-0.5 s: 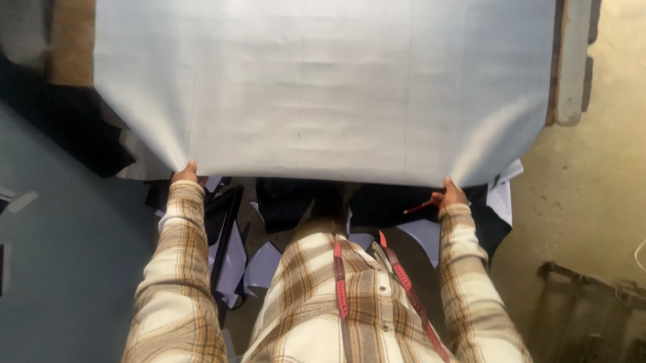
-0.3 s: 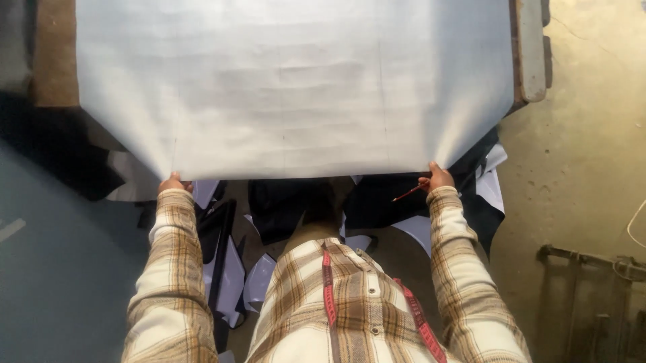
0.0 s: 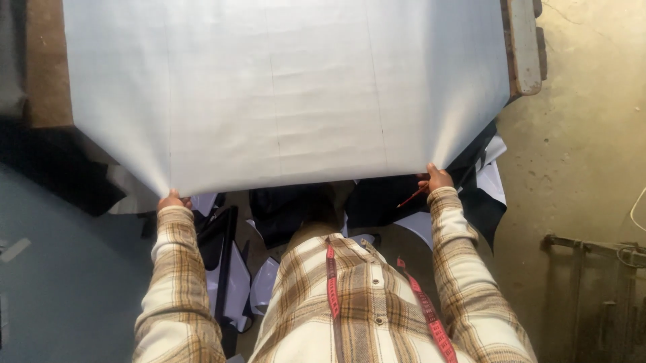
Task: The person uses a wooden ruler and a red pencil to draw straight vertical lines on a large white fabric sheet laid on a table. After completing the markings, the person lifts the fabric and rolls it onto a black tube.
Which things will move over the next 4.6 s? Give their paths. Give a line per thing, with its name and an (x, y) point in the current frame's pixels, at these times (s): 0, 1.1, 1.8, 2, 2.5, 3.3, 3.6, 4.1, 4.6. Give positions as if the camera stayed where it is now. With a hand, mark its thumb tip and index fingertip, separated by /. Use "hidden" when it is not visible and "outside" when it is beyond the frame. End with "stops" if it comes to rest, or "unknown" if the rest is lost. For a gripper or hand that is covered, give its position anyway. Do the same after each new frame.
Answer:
large white fabric sheet: (291, 89) (296, 163) (303, 201) (304, 206) (310, 136) stops
red pencil: (413, 196) (419, 292) (428, 350) (426, 355) (416, 334) (420, 337) (418, 329) (416, 303) (381, 229)
left hand: (174, 190)/(171, 197) (192, 295)/(187, 301) (205, 355)/outside (203, 361)/outside (213, 328)/(211, 330) (222, 325)/(220, 322) (227, 312)/(225, 308) (226, 285)/(225, 285) (190, 161)/(196, 165)
right hand: (430, 162)/(429, 172) (428, 260)/(429, 269) (428, 320)/(430, 328) (420, 328)/(423, 337) (420, 301)/(416, 301) (415, 302)/(413, 302) (413, 294)/(411, 294) (411, 274)/(408, 274) (385, 188)/(380, 190)

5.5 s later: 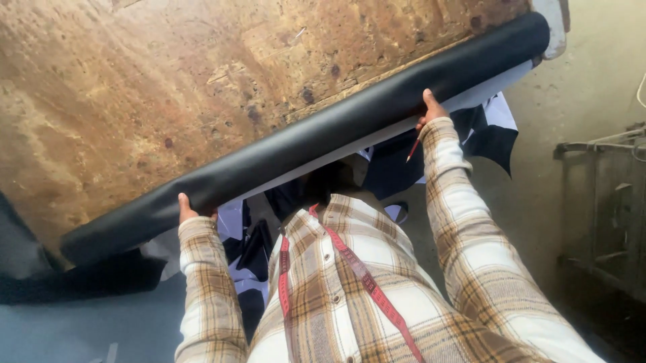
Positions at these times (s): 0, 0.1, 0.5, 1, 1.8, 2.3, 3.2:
large white fabric sheet: (338, 154) (338, 154) (332, 154) (324, 155) (289, 106) (240, 16) (234, 13)
black fabric roll: (313, 137) (314, 138) (314, 150) (311, 124) (267, 34) outside outside
red pencil: (415, 147) (414, 148) (417, 162) (435, 137) (409, 27) outside (384, 68)
left hand: (178, 193)/(191, 208) (180, 192)/(192, 206) (181, 201)/(191, 215) (153, 199)/(164, 204) (107, 97)/(137, 116) outside/(90, 21) (217, 90)/(211, 87)
right hand: (426, 89)/(426, 104) (424, 90)/(424, 105) (424, 108)/(423, 123) (440, 90)/(434, 87) outside outside (367, 32)/(356, 31)

